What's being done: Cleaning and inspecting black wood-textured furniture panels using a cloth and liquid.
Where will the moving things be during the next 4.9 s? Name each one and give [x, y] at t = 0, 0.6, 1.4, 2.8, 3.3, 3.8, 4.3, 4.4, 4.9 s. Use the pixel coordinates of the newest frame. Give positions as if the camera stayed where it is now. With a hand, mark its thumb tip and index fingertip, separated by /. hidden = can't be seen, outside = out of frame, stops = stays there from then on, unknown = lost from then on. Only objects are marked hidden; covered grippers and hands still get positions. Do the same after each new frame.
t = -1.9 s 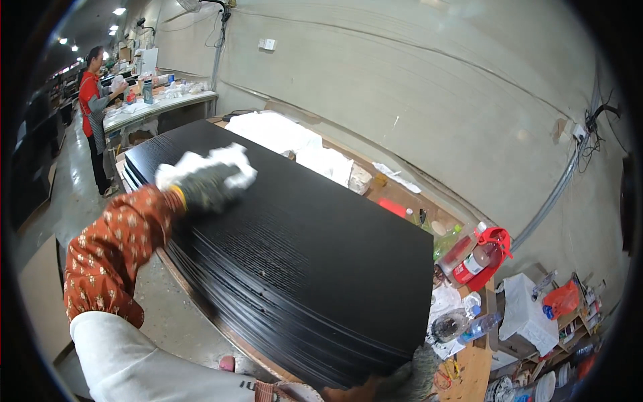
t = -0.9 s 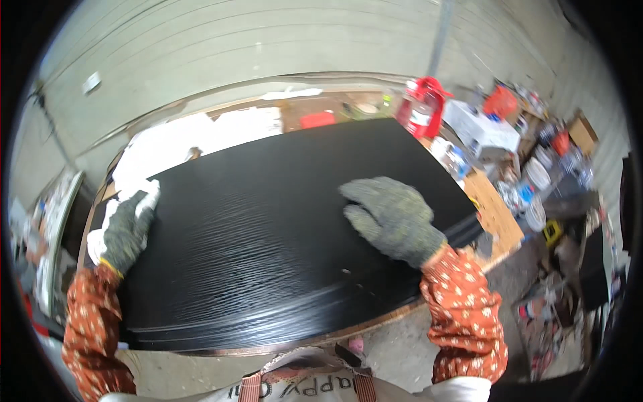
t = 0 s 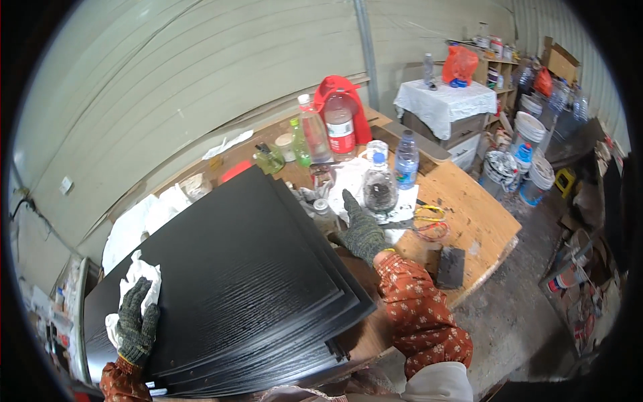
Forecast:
white wiping cloth: [137, 291] [155, 275] [143, 286] [105, 288] [92, 302] [103, 291] [113, 313] [107, 329] [99, 359]
small clear bottle with white cap: [325, 219] [313, 164] [158, 253] hidden hidden hidden hidden hidden hidden
left hand: [152, 311]/[145, 288] [132, 262]/[156, 251] [123, 267]/[137, 258] [125, 279]/[125, 269] [108, 289]/[108, 277] [115, 278]/[116, 269] [130, 327]/[127, 308] [127, 346]/[122, 326] [112, 362]/[102, 345]
right hand: [335, 230]/[348, 194] [319, 192]/[317, 145] [188, 264]/[174, 228] [246, 254]/[234, 216] [188, 284]/[182, 259] [178, 288]/[168, 260] [186, 282]/[174, 258] [186, 283]/[174, 258] [183, 289]/[171, 264]

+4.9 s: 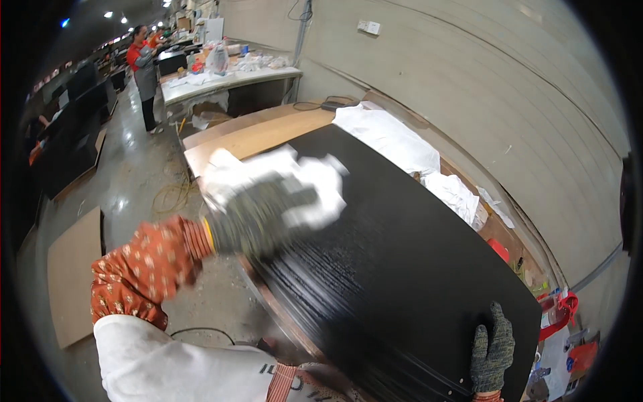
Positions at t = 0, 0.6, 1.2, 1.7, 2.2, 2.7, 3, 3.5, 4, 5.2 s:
white wiping cloth: [276, 186] [464, 262] [486, 278] [392, 160] [271, 165] [313, 156] [286, 167] [393, 177] [296, 153] [299, 227]
left hand: [287, 213]/[310, 192] [469, 257]/[473, 228] [299, 278]/[315, 254] [291, 296]/[311, 269] [292, 288]/[317, 268] [291, 282]/[310, 260] [288, 285]/[305, 262] [253, 170]/[255, 157] [246, 195]/[243, 176] [230, 142]/[239, 132]
right hand: [483, 330]/[496, 306] [474, 292]/[505, 246] [473, 300]/[485, 269] [374, 169]/[384, 153] [273, 196]/[268, 170] [308, 191]/[308, 166] [287, 195]/[289, 170] [373, 189]/[384, 174] [289, 185]/[290, 157] [270, 256]/[267, 229]

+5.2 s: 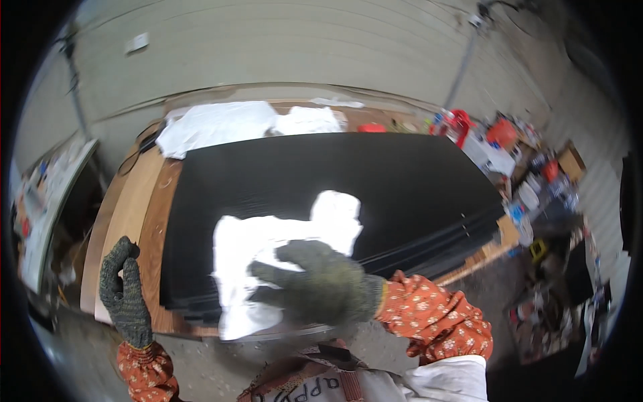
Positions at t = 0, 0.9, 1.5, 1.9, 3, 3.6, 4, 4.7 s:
white wiping cloth: [276, 256] [481, 187] [465, 161] [406, 216] [486, 182] [475, 176] [491, 194] [503, 208]
left hand: [130, 262]/[126, 245] [296, 139]/[283, 132] [302, 137]/[287, 136] [288, 133]/[274, 129] [283, 129]/[265, 122] [392, 140]/[371, 136] [398, 138]/[374, 132] [392, 139]/[371, 134]
right hand: [286, 299]/[260, 287] [465, 200]/[461, 183] [444, 167]/[441, 157] [403, 279]/[389, 240] [487, 195]/[483, 185] [478, 187]/[476, 177] [492, 220]/[496, 195] [507, 209]/[502, 204]

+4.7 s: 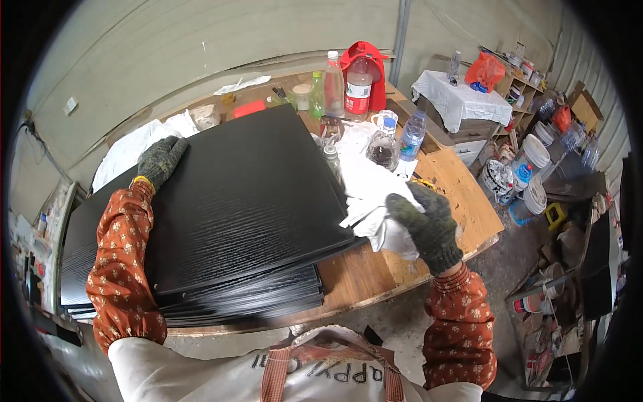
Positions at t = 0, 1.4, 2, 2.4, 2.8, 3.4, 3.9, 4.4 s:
white wiping cloth: [380, 206] [347, 213] [349, 212] [344, 190] [321, 202] [288, 210] [308, 201] [337, 253]
left hand: [183, 144]/[175, 144] [180, 143]/[173, 141] [179, 145]/[173, 146] [182, 144]/[176, 145] [171, 143]/[172, 138] [177, 143]/[182, 134] [184, 141]/[187, 134] [194, 155]/[207, 143]
right hand: [383, 209]/[386, 193] [338, 228]/[336, 185] [337, 240]/[336, 187] [325, 218]/[339, 179] [311, 257]/[309, 211] [246, 270]/[241, 244] [284, 256]/[289, 215] [342, 299]/[331, 275]

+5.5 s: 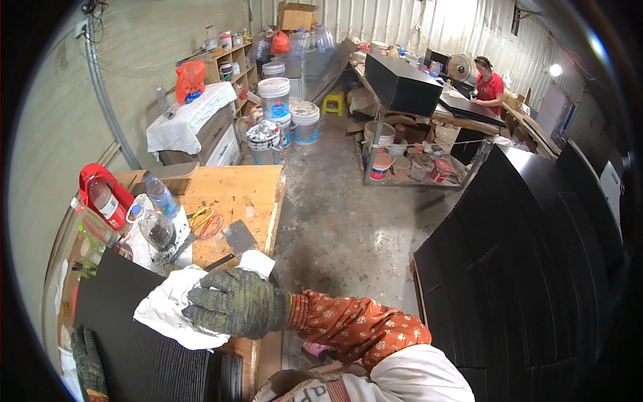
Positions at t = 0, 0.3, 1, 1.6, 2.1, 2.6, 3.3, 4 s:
white wiping cloth: [191, 301] [191, 312] [223, 207] [187, 244] stops
black wood-textured panel: [126, 342] [126, 342] [129, 360] [127, 375] [137, 401] outside hidden hidden
left hand: [87, 343]/[84, 331] [84, 342]/[78, 332] [139, 367]/[119, 349] [222, 401]/[174, 385] outside/[173, 385] outside outside unknown
right hand: [217, 326]/[191, 311] [221, 334]/[188, 316] [233, 226]/[229, 207] [158, 291]/[129, 297] [150, 289]/[126, 297] [270, 356]/[244, 377] outside outside

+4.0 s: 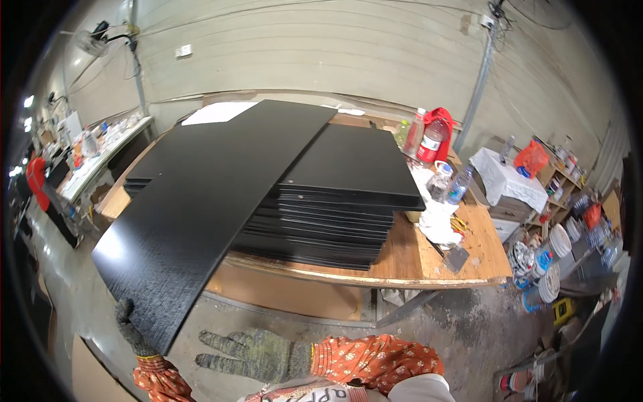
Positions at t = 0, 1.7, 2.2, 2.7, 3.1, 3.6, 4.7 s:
white wiping cloth: [439, 223] [439, 223] [439, 223] [439, 223] [423, 225] [434, 232] [428, 257]
black wood-textured panel: [211, 191] hidden hidden [286, 126] [275, 140] [279, 140] [241, 159]
right hand: [234, 336]/[208, 331] [400, 309]/[401, 288] [401, 309]/[401, 289] [472, 288]/[479, 268] [427, 236]/[433, 221] [449, 212]/[451, 206] [409, 219]/[413, 201]

